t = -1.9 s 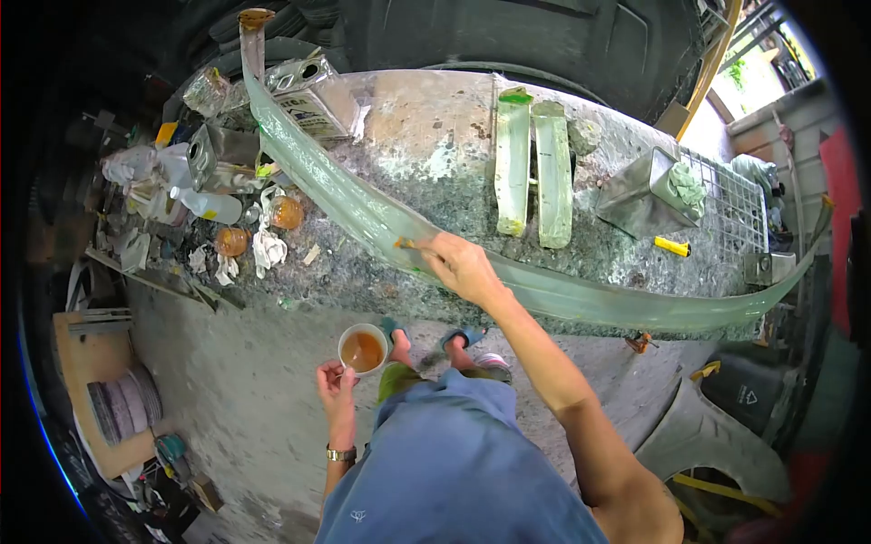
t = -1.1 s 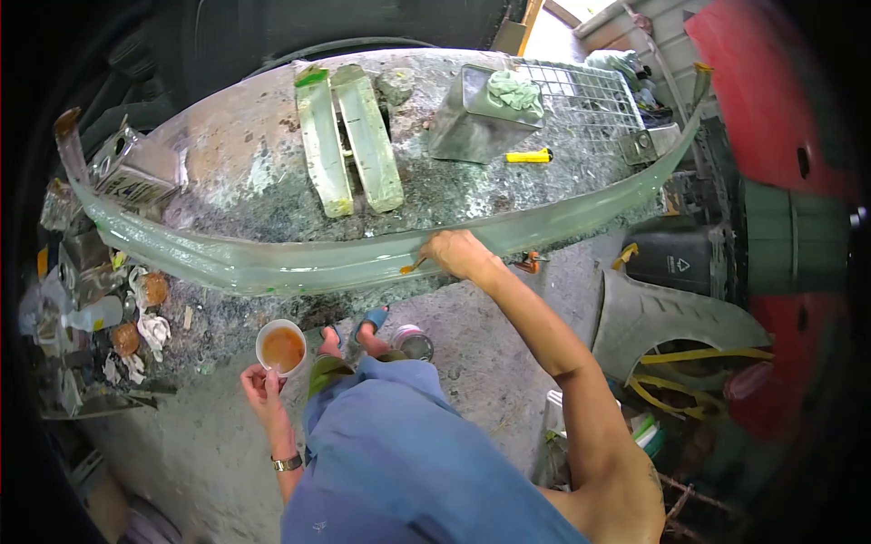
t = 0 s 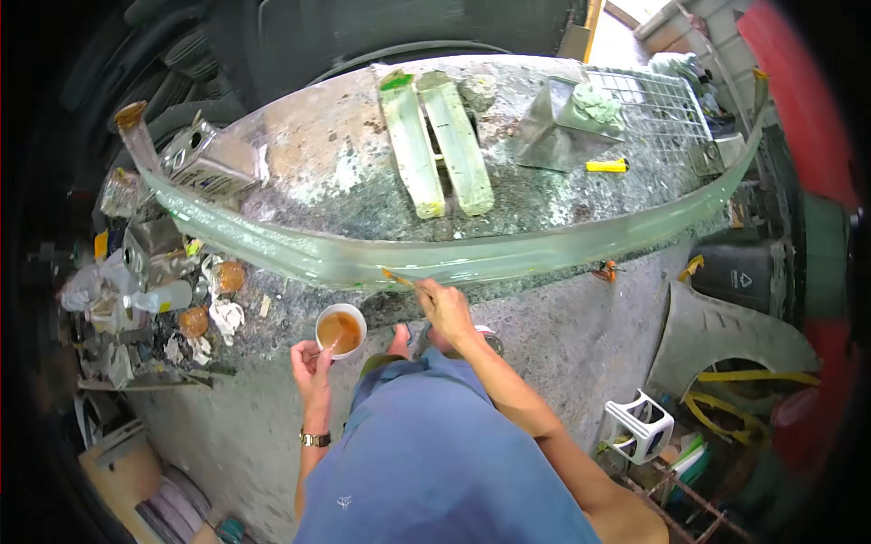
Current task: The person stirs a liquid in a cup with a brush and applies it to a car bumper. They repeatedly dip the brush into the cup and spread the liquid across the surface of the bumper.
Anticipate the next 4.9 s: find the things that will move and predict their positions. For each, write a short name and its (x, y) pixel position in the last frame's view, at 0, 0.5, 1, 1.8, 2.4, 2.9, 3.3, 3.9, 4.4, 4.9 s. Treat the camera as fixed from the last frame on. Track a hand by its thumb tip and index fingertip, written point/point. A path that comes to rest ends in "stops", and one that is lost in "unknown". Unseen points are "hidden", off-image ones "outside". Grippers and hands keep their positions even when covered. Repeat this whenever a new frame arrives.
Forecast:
white plastic cup: (340, 330) (357, 322) (371, 324) (448, 299) (437, 293) (385, 301) (402, 301) (356, 314) (377, 314) (507, 324)
small wooden-handled brush: (400, 279) (532, 265) (527, 268) (476, 307) (582, 269) (462, 284) (593, 261) (453, 276) (527, 264) (604, 248)
left hand: (327, 350)/(315, 344) (339, 338)/(329, 332) (351, 338)/(339, 328) (436, 316)/(412, 293) (419, 308)/(398, 287) (366, 317)/(348, 300) (381, 316)/(364, 300) (338, 334)/(324, 319) (368, 342)/(348, 332) (505, 351)/(485, 345)
right hand: (425, 292)/(426, 285) (549, 276)/(550, 275) (519, 284)/(525, 282) (495, 311)/(496, 304) (584, 283)/(582, 282) (469, 301)/(475, 301) (594, 266)/(596, 267) (463, 280)/(460, 275) (541, 260)/(534, 258) (616, 242)/(610, 242)

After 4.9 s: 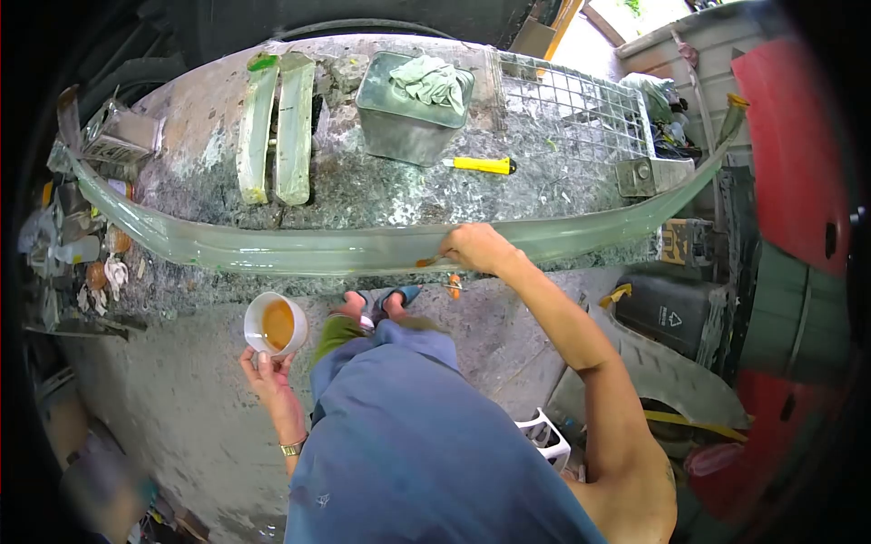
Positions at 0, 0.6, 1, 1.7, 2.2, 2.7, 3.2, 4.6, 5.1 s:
white plastic cup: (275, 325) (291, 296) (334, 298) (403, 288) (388, 290) (352, 305) (321, 318) (283, 309) (294, 301)
small wooden-handled brush: (433, 260) (498, 252) (478, 256) (483, 279) (442, 283) (488, 243) (455, 247) (342, 259) (475, 246)
left hand: (258, 352)/(254, 342) (275, 321)/(265, 311) (320, 325)/(305, 315) (398, 312)/(366, 304) (387, 309)/(353, 302) (344, 327)/(318, 319) (311, 341)/(292, 334) (273, 335)/(256, 325) (280, 326)/(264, 316)
right hand: (449, 254)/(445, 253) (524, 252)/(521, 246) (495, 247)/(492, 243) (516, 284)/(510, 275) (469, 288)/(474, 283) (506, 256)/(511, 254) (458, 263)/(466, 260) (360, 279)/(364, 269) (494, 255)/(501, 253)

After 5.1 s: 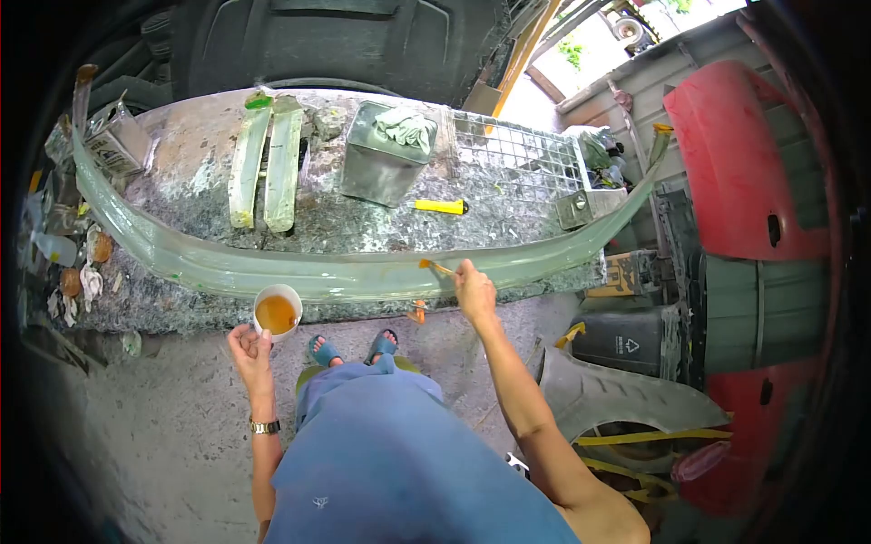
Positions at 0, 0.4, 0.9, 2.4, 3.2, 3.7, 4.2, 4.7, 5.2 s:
white plastic cup: (278, 311) (287, 310) (279, 314) (315, 301) (351, 296) (366, 290) (323, 328) (323, 355) (315, 356)
small wooden-handled brush: (438, 268) (416, 272) (420, 273) (428, 279) (450, 273) (410, 279) (469, 276) (350, 285) (444, 286)
left hand: (264, 333)/(247, 326) (274, 333)/(257, 325) (264, 335)/(252, 329) (301, 322)/(282, 311) (338, 314)/(316, 302) (363, 310)/(335, 299) (319, 349)/(295, 344) (323, 378)/(303, 377) (316, 380)/(296, 377)
right hand: (455, 275)/(461, 273) (414, 283)/(422, 278) (436, 277)/(442, 275) (445, 288)/(451, 285) (473, 283)/(480, 284) (436, 281)/(441, 283) (476, 275)/(474, 271) (372, 282)/(361, 282) (446, 282)/(445, 282)

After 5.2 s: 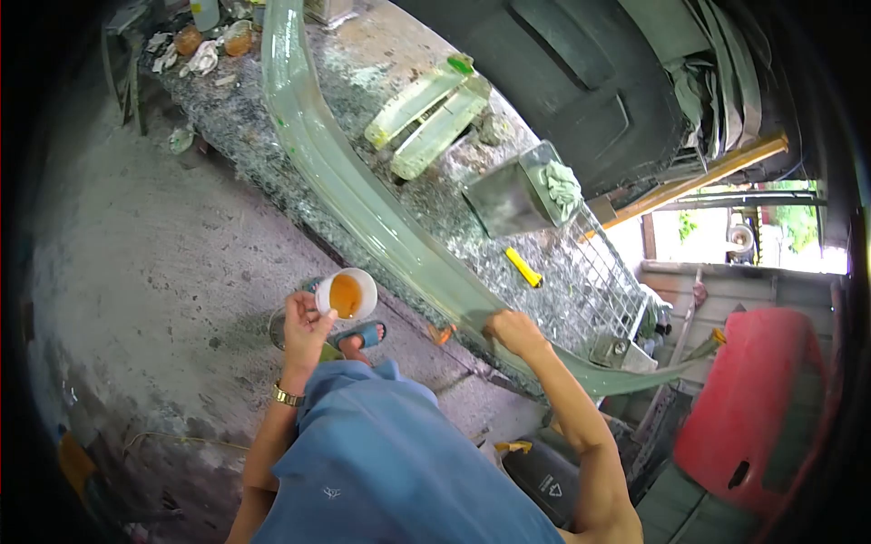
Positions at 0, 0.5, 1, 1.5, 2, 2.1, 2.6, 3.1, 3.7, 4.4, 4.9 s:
white plastic cup: (347, 295) (317, 288) (362, 292) (448, 315) (532, 337) (533, 340) (486, 302) (471, 301) (482, 312) (447, 299) (418, 281)
small wooden-handled brush: (487, 330) (367, 213) (475, 322) (557, 373) (563, 364) (562, 366) (608, 406) (570, 386) (528, 354) (557, 363) (515, 329)
left hand: (330, 314)/(313, 297) (305, 309)/(288, 295) (345, 309)/(329, 292) (429, 326)/(415, 304) (522, 339)/(514, 311) (526, 341)/(520, 313) (477, 302)/(468, 281) (461, 300)/(452, 282) (471, 313)/(464, 287) (432, 302)/(421, 277) (402, 284)/(389, 264)
right hand: (491, 328)/(490, 327) (388, 224)/(378, 217) (494, 339)/(486, 329) (567, 378)/(563, 371) (572, 375)/(571, 367) (570, 377)/(568, 371) (602, 414)/(606, 411) (567, 387)/(569, 386) (536, 372)/(532, 363) (550, 368)/(551, 365) (504, 340)/(507, 335)

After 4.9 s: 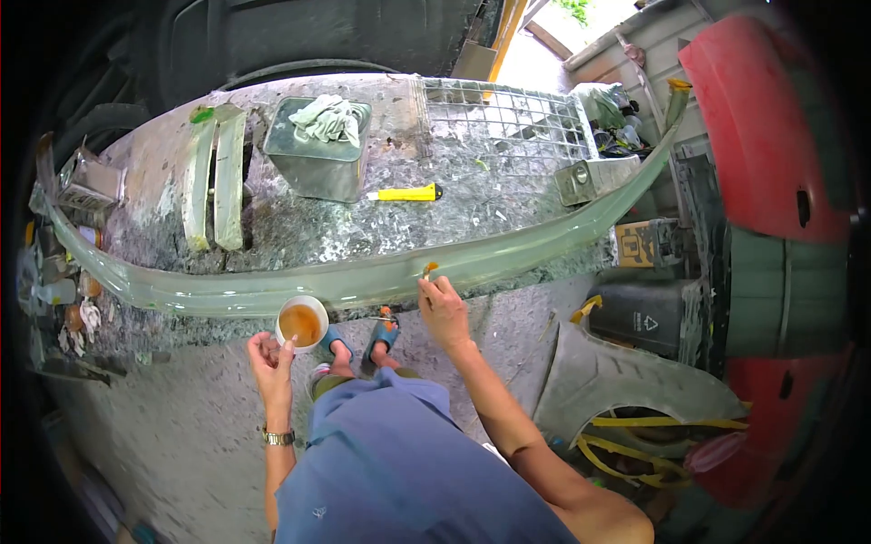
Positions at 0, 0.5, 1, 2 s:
white plastic cup: (301, 324) (297, 322) (247, 335) (127, 354)
small wooden-handled brush: (427, 272) (373, 300) (301, 295) (165, 311)
left hand: (287, 343)/(269, 335) (285, 343)/(265, 330) (240, 360)/(223, 352) (123, 372)/(120, 368)
right hand: (424, 292)/(424, 284) (394, 313)/(388, 303) (327, 293)/(320, 289) (175, 317)/(176, 312)

